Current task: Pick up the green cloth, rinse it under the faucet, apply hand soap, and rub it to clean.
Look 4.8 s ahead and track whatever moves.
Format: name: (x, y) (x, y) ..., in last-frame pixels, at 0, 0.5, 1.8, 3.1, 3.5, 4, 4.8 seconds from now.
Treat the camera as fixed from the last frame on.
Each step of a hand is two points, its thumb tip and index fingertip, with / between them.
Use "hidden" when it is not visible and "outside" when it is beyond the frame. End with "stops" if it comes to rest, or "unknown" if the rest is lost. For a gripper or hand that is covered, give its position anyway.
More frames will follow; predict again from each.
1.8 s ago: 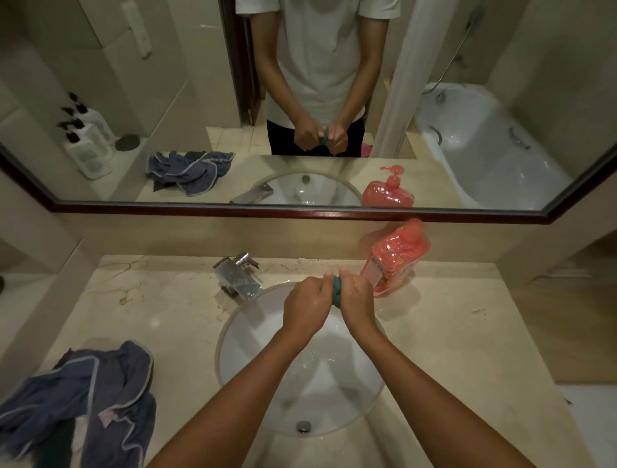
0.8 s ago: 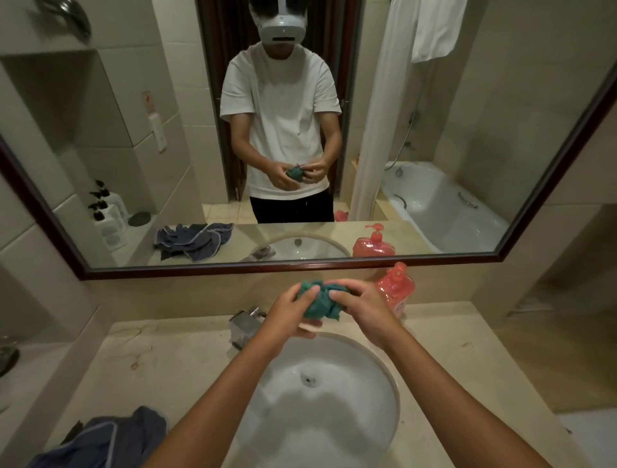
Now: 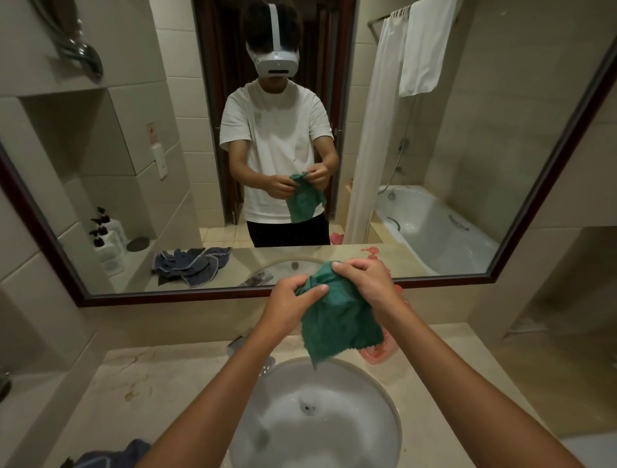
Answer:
green cloth: (336, 316) (314, 302) (312, 335) (306, 336) (319, 377) (316, 381) (303, 363)
left hand: (324, 285)/(324, 289) (322, 263)/(322, 268) (304, 308)/(300, 314) (268, 300)/(273, 306) (314, 321)/(321, 328) (325, 328)/(327, 335) (321, 321)/(315, 322)
right hand: (332, 263)/(331, 271) (328, 270)/(320, 265) (333, 291)/(347, 288) (363, 312)/(360, 315) (323, 330)/(322, 332) (336, 337)/(325, 334) (329, 329)/(336, 330)

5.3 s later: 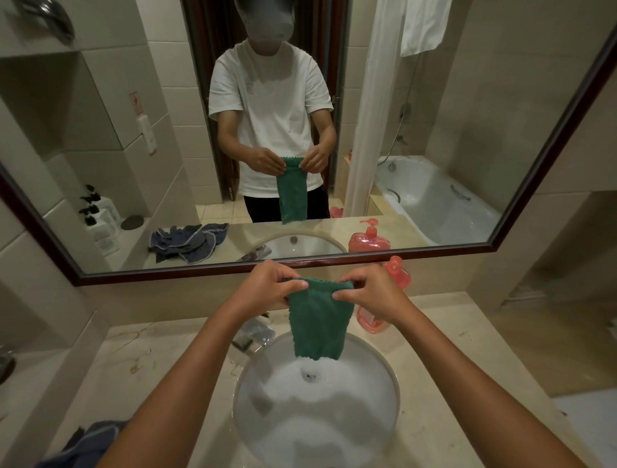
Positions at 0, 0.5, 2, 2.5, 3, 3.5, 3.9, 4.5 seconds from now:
green cloth: (319, 317) (315, 311) (322, 307) (325, 312) (324, 313) (326, 302) (331, 301) (324, 292)
left hand: (305, 283)/(309, 289) (302, 269)/(306, 273) (296, 286)/(297, 283) (302, 292)/(307, 272) (302, 290)/(306, 282) (304, 276)/(309, 277) (315, 283)/(322, 275) (308, 289)/(311, 268)
right hand: (330, 294)/(331, 290) (327, 281)/(326, 279) (340, 284)/(338, 286) (346, 292)/(347, 280) (342, 295)/(342, 290) (345, 282)/(347, 283) (350, 264)/(342, 265) (341, 283)/(339, 277)

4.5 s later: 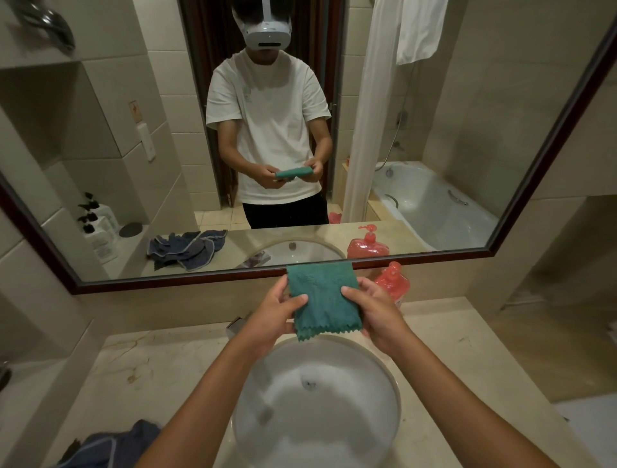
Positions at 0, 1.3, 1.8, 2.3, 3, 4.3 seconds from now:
green cloth: (324, 299) (323, 304) (345, 311) (406, 334) (468, 377) (461, 374)
left hand: (308, 296)/(310, 275) (311, 297)/(315, 284) (333, 302)/(336, 307) (393, 334)/(390, 328) (452, 375)/(450, 373) (314, 410)/(291, 400)
right hand: (340, 289)/(338, 284) (335, 302)/(338, 288) (361, 303)/(363, 282) (424, 340)/(426, 325) (488, 376)/(486, 367) (335, 382)/(322, 366)

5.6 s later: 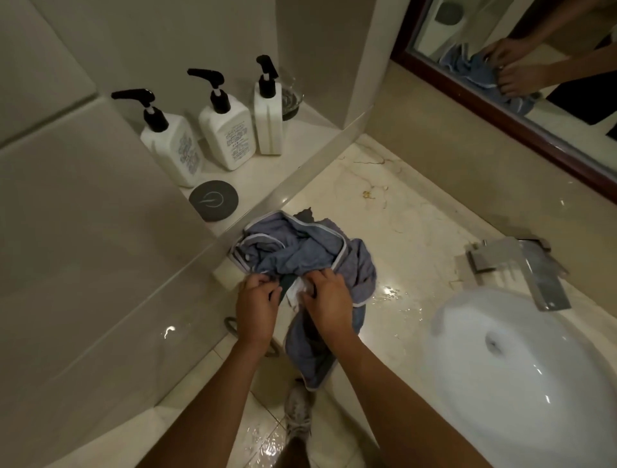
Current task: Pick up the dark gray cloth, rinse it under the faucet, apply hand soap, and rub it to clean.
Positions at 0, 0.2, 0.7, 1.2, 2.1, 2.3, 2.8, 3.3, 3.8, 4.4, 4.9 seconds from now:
dark gray cloth: (286, 285) (289, 283) (324, 294) (597, 277) outside outside (518, 330) (516, 324) (517, 329) (492, 329) (488, 332)
chrome faucet handle: (540, 248) (540, 248) (540, 248) (540, 248) (540, 248) (540, 248) (540, 248) (553, 257) (560, 261) stops
left hand: (278, 294)/(273, 288) (278, 280)/(278, 277) (314, 260)/(317, 253) (550, 221)/(581, 231) outside outside/(603, 355) (517, 313)/(515, 318) (506, 303)/(511, 306) (504, 310)/(513, 313) (487, 306)/(502, 313) (484, 310)/(494, 318)
right hand: (302, 294)/(304, 277) (299, 281)/(298, 285) (328, 245)/(327, 269) outside outside outside (580, 286)/(576, 277) (571, 268)/(568, 261) (534, 322)/(511, 311) (496, 310)/(487, 314) (500, 317)/(489, 310)

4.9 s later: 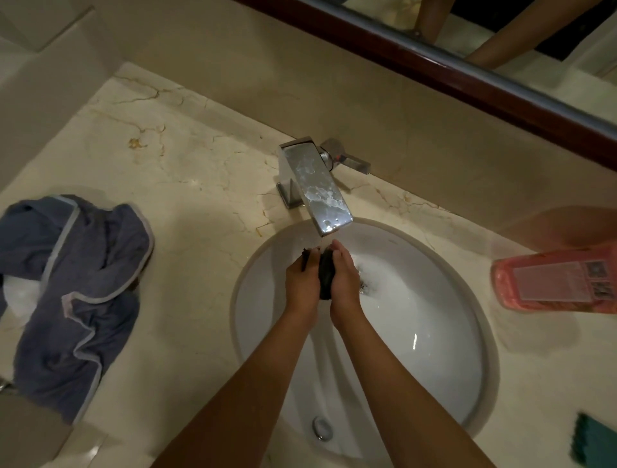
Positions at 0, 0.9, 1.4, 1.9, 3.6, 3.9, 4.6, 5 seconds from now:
dark gray cloth: (325, 273) (315, 267) (324, 270) (322, 264) (323, 260) (324, 265) (324, 262) (329, 267)
left hand: (315, 250)/(328, 255) (318, 242)/(329, 245) (321, 245)/(335, 250) (314, 245)/(320, 239) (317, 240)/(329, 239) (320, 242)/(334, 253) (320, 239)/(329, 242) (316, 240)/(332, 244)
right hand: (335, 251)/(327, 247) (320, 248)/(307, 253) (332, 240)/(318, 242) (333, 247)/(317, 244) (323, 236)/(312, 237) (320, 246)/(313, 243) (367, 228)/(363, 213) (382, 180)/(364, 168)

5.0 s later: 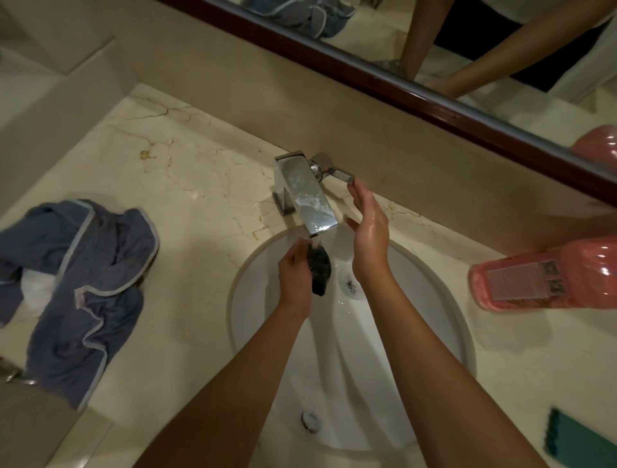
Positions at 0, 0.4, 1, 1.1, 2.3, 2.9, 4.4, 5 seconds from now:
dark gray cloth: (319, 269) (323, 278) (404, 315) (420, 325) (485, 368) (548, 384) (533, 375) (542, 320)
left hand: (307, 244)/(322, 248) (307, 251)/(328, 252) (397, 276)/(414, 262) (417, 287)/(439, 275) (510, 343)/(526, 351) (564, 333)/(541, 328) (543, 295)/(574, 339) (527, 257)/(569, 278)
right hand: (365, 189)/(350, 179) (366, 201)/(343, 191) (416, 300)/(389, 288) (433, 310)/(406, 297) (506, 366)/(504, 332) (615, 323)/(576, 333) (569, 343)/(561, 377) outside

